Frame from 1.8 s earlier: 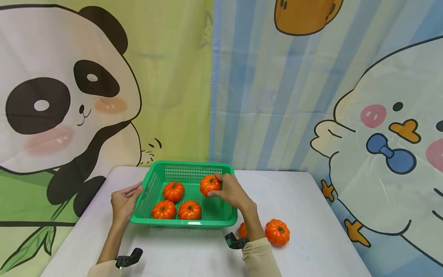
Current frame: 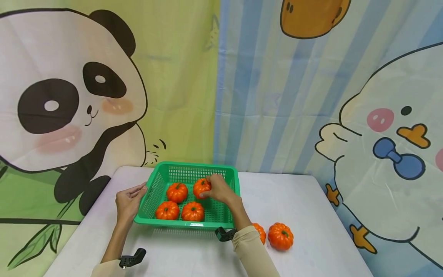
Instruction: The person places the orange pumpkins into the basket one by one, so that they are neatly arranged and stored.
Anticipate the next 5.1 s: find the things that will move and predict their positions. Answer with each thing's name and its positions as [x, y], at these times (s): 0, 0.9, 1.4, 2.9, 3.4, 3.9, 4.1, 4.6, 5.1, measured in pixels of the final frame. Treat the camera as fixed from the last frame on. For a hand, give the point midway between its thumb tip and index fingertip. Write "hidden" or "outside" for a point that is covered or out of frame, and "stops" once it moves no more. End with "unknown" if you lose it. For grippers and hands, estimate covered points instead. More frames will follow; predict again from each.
right hand: [201, 193] [200, 197] [197, 197] [204, 188] [219, 187] [237, 192] [244, 195] [261, 208] [272, 224]

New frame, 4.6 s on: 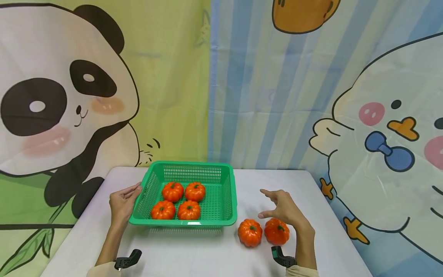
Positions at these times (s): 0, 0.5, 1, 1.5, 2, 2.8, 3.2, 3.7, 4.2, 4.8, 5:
small orange pumpkin: [277, 232] [277, 232] [277, 232] [277, 230] [275, 227] [272, 215] [267, 208] [258, 203] [248, 196] [236, 195] [232, 195]
right hand: [257, 204] [268, 220] [273, 228] [274, 230] [273, 226] [269, 214] [265, 208] [256, 203] [246, 198] [232, 196] [229, 196]

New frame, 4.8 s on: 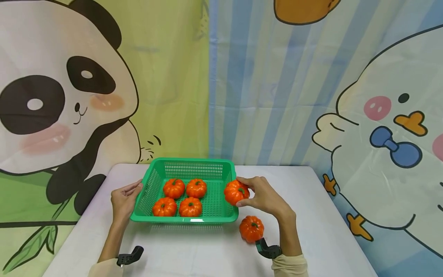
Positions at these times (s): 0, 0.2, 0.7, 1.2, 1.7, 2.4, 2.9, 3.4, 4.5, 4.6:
small orange pumpkin: [237, 193] [233, 193] [226, 195] [220, 198] [217, 202] [214, 205] stops
right hand: [233, 193] [230, 193] [224, 195] [216, 198] [212, 202] [211, 206] [212, 213] [215, 213] [216, 201] [220, 201]

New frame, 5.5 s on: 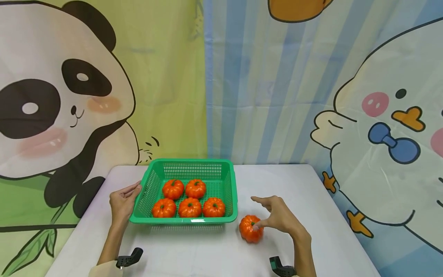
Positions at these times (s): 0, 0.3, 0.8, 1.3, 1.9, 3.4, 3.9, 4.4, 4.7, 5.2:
small orange pumpkin: [251, 229] [251, 229] [251, 229] [251, 228] [252, 226] [250, 219] [245, 210] [236, 201] [229, 193] [221, 185]
right hand: [250, 213] [252, 223] [251, 228] [251, 228] [251, 226] [249, 218] [244, 211] [235, 202] [229, 194] [221, 185]

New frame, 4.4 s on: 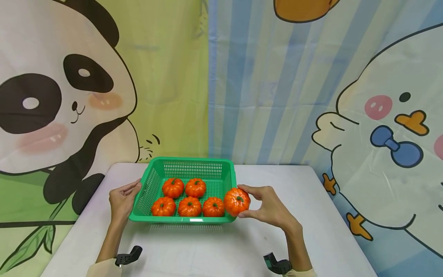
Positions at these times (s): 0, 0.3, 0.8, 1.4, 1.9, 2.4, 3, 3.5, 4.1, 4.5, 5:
small orange pumpkin: [237, 202] [229, 193] [222, 185] [219, 183] [217, 181] [216, 182] [216, 184] [216, 185] stops
right hand: [235, 202] [229, 194] [221, 185] [217, 182] [215, 181] [213, 182] [212, 187] [213, 190] stops

